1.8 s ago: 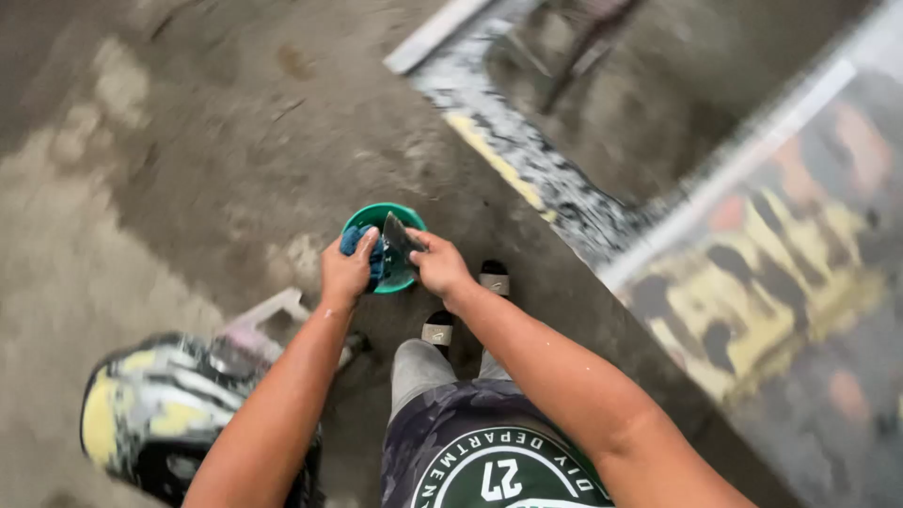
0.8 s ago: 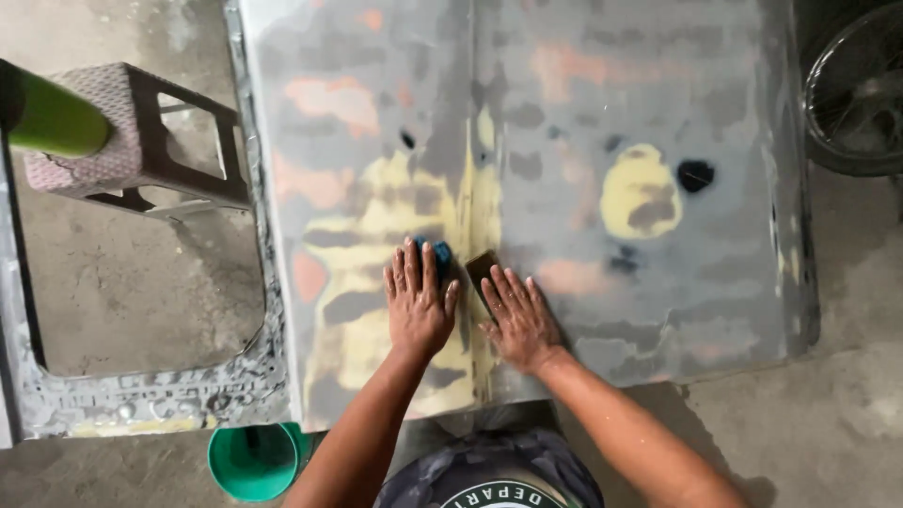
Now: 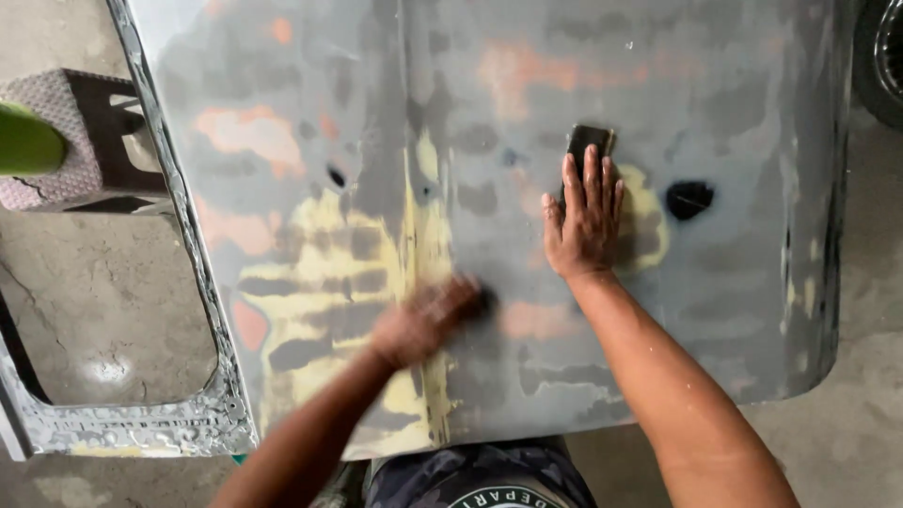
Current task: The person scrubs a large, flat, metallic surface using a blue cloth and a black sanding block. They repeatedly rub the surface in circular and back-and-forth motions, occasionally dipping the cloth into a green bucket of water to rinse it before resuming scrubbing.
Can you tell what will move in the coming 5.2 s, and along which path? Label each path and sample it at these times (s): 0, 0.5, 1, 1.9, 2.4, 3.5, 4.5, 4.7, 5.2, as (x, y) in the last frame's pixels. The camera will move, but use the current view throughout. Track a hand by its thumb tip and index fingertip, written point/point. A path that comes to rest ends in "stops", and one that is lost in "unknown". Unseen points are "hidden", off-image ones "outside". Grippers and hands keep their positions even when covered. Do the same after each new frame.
blue cloth: (463, 299) (440, 296) (383, 244) (392, 194) (397, 197) (395, 198) (384, 201) stops
black sanding block: (587, 159) (615, 193) (658, 220) (572, 155) (545, 182) (516, 70) (645, 84) (495, 242) (510, 264)
left hand: (456, 323)/(482, 299) (466, 343)/(474, 305) (434, 269)/(410, 226) (434, 218)/(413, 177) (438, 223)/(417, 182) (433, 224)/(415, 185) (425, 220)/(401, 179) stops
right hand: (545, 202)/(572, 156) (582, 222)/(598, 184) (591, 250)/(649, 210) (565, 221)/(567, 163) (550, 243)/(537, 194) (494, 140)/(501, 74) (597, 134)/(638, 79) (508, 319)/(496, 249) (521, 336)/(510, 272)

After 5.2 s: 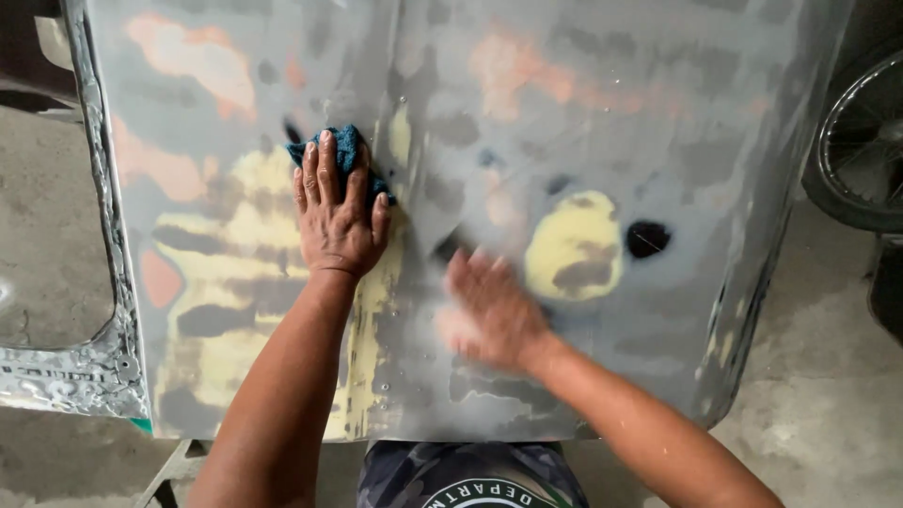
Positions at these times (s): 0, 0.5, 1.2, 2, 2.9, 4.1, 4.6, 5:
black sanding block: (461, 261) (469, 247) (562, 155) (421, 145) (418, 53) (483, 21) (513, 76) (473, 290)
right hand: (458, 336)/(460, 270) (467, 322)/(468, 251) (545, 230)/(549, 163) (423, 223)/(421, 154) (412, 133)/(409, 67) (456, 80)/(452, 23) (502, 145)/(501, 114) (488, 346)/(467, 310)

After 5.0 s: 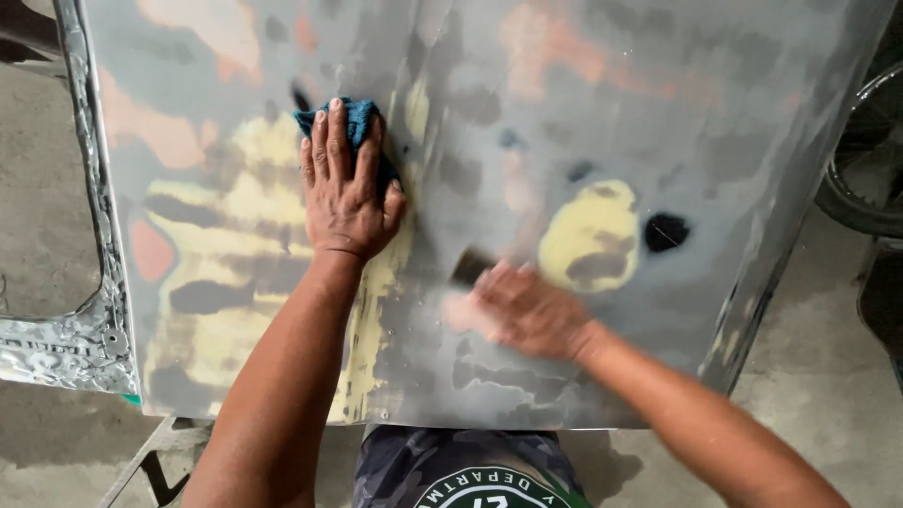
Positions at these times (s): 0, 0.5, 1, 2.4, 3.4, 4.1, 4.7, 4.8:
blue cloth: (344, 135) (342, 137) (341, 135) (496, 363) (550, 360) (610, 370) (669, 304) (646, 358)
black sanding block: (481, 277) (472, 274) (482, 283) (615, 338) (682, 351) (758, 171) outside outside
left hand: (393, 186)/(375, 116) (390, 187)/(368, 118) (387, 185)/(366, 115) (492, 403)/(515, 373) (591, 354)/(563, 332) (654, 386)/(628, 355) (721, 294)/(682, 282) (679, 329)/(641, 336)
right hand: (494, 335)/(475, 297) (485, 331)/(478, 278) (469, 352)/(482, 288) (568, 366)/(599, 332) (672, 395)/(684, 356) (721, 228)/(741, 173) (790, 53)/outside (797, 77)/outside

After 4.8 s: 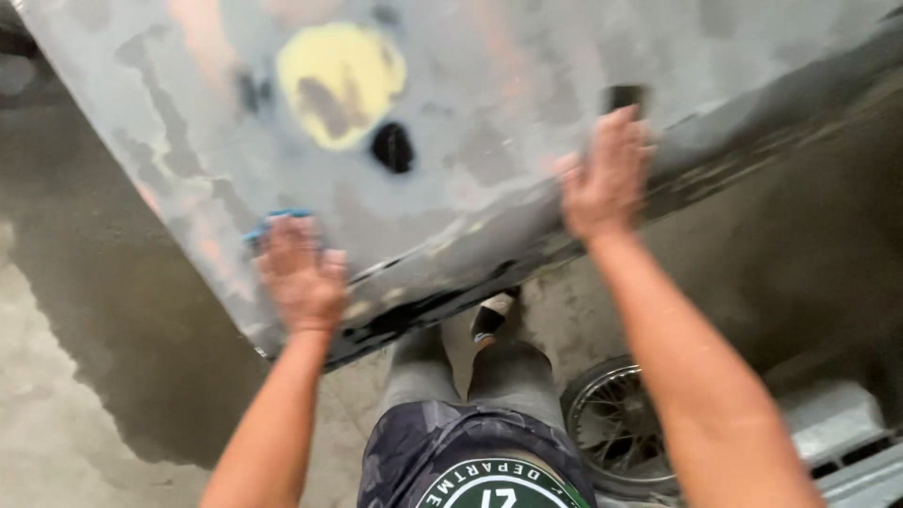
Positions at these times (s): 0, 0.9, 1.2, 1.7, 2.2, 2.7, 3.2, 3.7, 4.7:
blue cloth: (285, 236) (670, 87) (378, 84) (743, 13) outside (488, 111) (764, 94) (561, 137) (455, 93)
black sanding block: (621, 114) outside outside outside outside outside outside outside (633, 70)
left hand: (336, 256)/(303, 218) (687, 142)/(682, 85) (427, 94)/(382, 67) (774, 55)/(775, 1) outside (529, 107)/(494, 76) (771, 148)/(804, 95) (608, 149)/(574, 113) (518, 96)/(468, 56)
right hand: (565, 158)/(616, 109) (722, 18)/outside outside outside outside outside outside outside (639, 139)/(631, 75)

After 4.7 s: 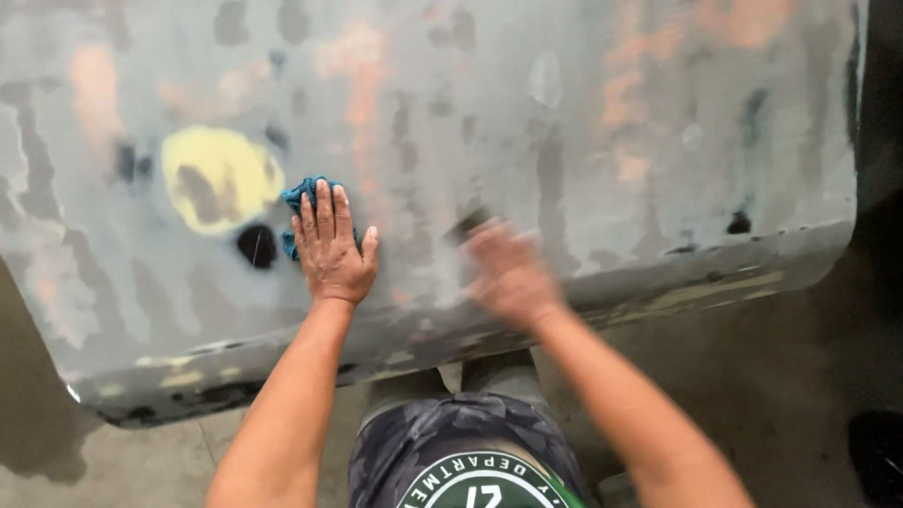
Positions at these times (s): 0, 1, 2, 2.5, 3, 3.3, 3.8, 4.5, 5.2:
blue cloth: (313, 214) outside (559, 10) (253, 66) (254, 71) (255, 60) (247, 60) (256, 60) (255, 58)
black sanding block: (480, 233) (688, 28) (691, 33) (689, 33) outside outside outside outside outside
left hand: (373, 230)/(335, 187) outside (592, 50)/(594, 6) (304, 60)/(249, 32) (312, 61)/(248, 29) (319, 52)/(253, 23) (317, 57)/(251, 22) stops
right hand: (474, 288)/(476, 238) (639, 69)/(679, 30) (647, 71)/(683, 32) (639, 73)/(683, 30) (395, 52)/outside outside (467, 47)/outside outside (437, 61)/outside

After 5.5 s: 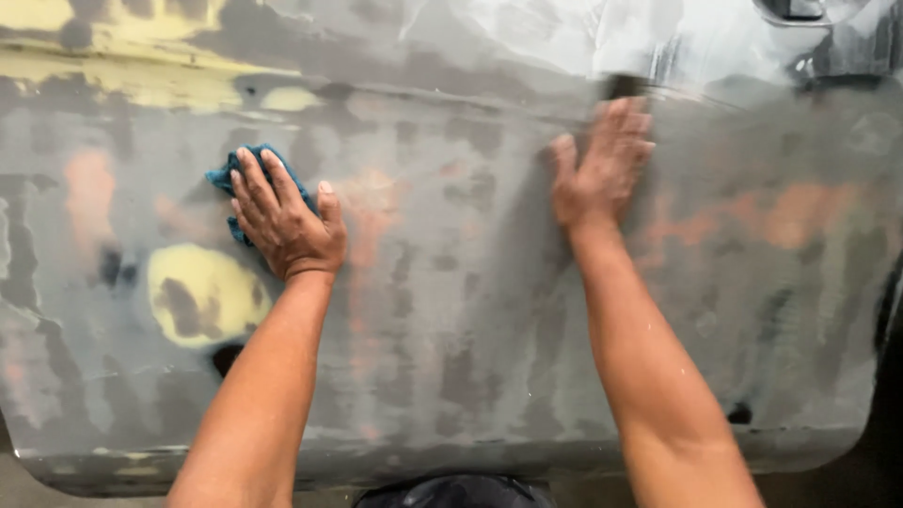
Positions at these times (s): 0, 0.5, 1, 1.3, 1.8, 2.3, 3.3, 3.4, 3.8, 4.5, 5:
black sanding block: (622, 104) (569, 96) (518, 121) (650, 126) (529, 133) (410, 210) (344, 137) (342, 121) (388, 53) (577, 106) (490, 160)
left hand: (323, 188)/(263, 153) (325, 187)/(263, 152) (328, 186)/(265, 151) (331, 184)/(269, 149) (334, 186)/(271, 150) (334, 185)/(271, 150) (333, 183)/(264, 150) (333, 185)/(267, 153) (334, 182)/(264, 149) stops
right hand: (562, 137)/(616, 100) (496, 143)/(560, 93) (462, 187)/(495, 129) (515, 201)/(532, 146) (478, 199)/(503, 139) (430, 259)/(418, 199) (370, 201)/(356, 143) (372, 193)/(347, 143) (359, 147)/(348, 86) (521, 179)/(525, 128) (467, 244)/(483, 174)

